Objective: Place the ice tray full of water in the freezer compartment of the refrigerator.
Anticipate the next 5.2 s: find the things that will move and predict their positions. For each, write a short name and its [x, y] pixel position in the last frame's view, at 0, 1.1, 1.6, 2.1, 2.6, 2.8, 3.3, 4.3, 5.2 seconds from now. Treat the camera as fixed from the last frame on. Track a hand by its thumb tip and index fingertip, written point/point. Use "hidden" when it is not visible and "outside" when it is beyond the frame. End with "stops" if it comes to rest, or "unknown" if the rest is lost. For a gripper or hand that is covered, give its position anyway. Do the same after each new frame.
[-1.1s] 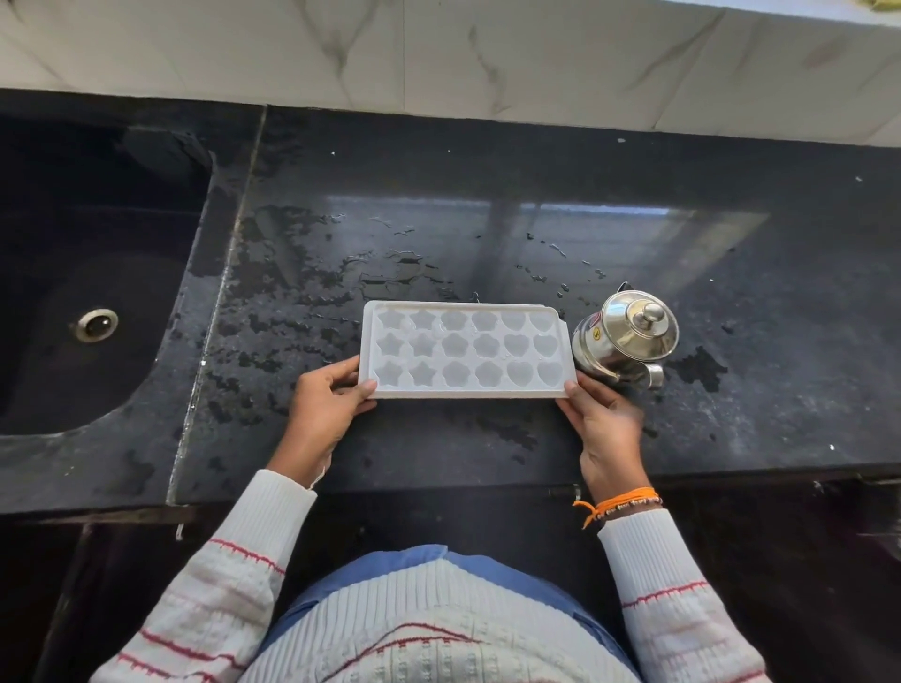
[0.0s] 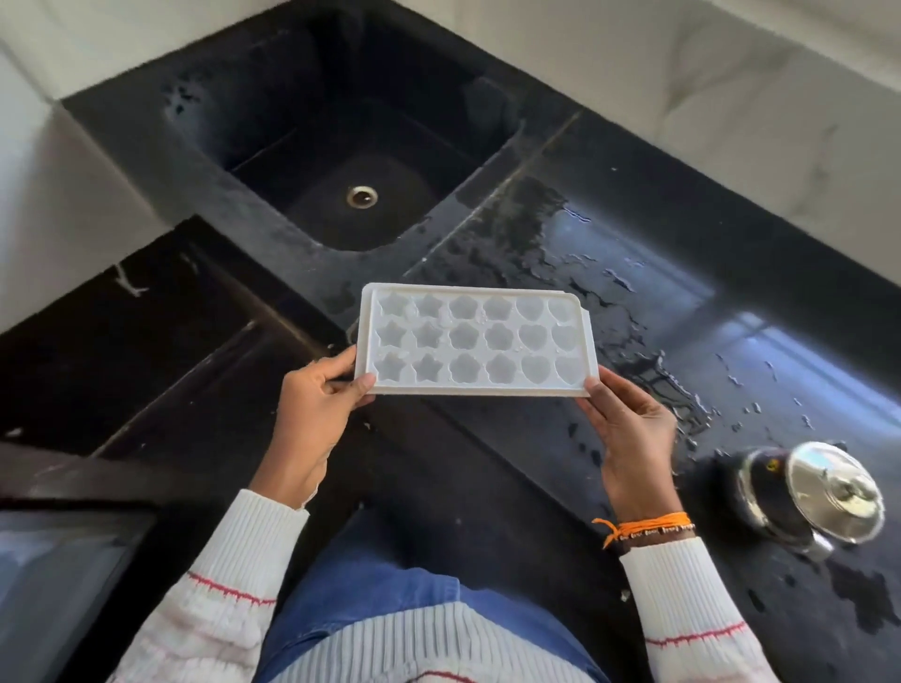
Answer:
white ice cube tray: [476, 339] outside outside outside outside hidden hidden hidden hidden
left hand: [372, 378]/[363, 339] outside outside outside unknown
right hand: [587, 379]/[591, 367] [151, 415]/[154, 398] outside outside outside unknown

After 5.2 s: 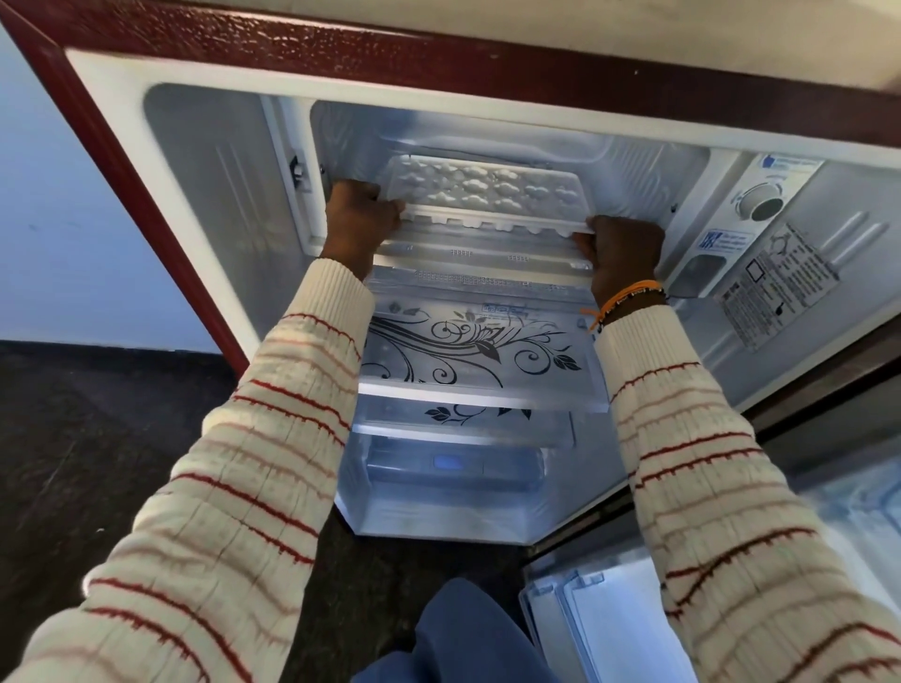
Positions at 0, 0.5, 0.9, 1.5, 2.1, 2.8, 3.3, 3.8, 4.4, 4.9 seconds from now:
maroon refrigerator door: [852, 542] [852, 542] [852, 542] [852, 542] hidden hidden hidden hidden hidden [372, 529]
left hand: [405, 206]/[405, 202] [442, 307]/[416, 273] [500, 555]/[488, 441] unknown
right hand: [592, 224]/[600, 215] [595, 282]/[596, 286] [882, 580]/[838, 580] unknown

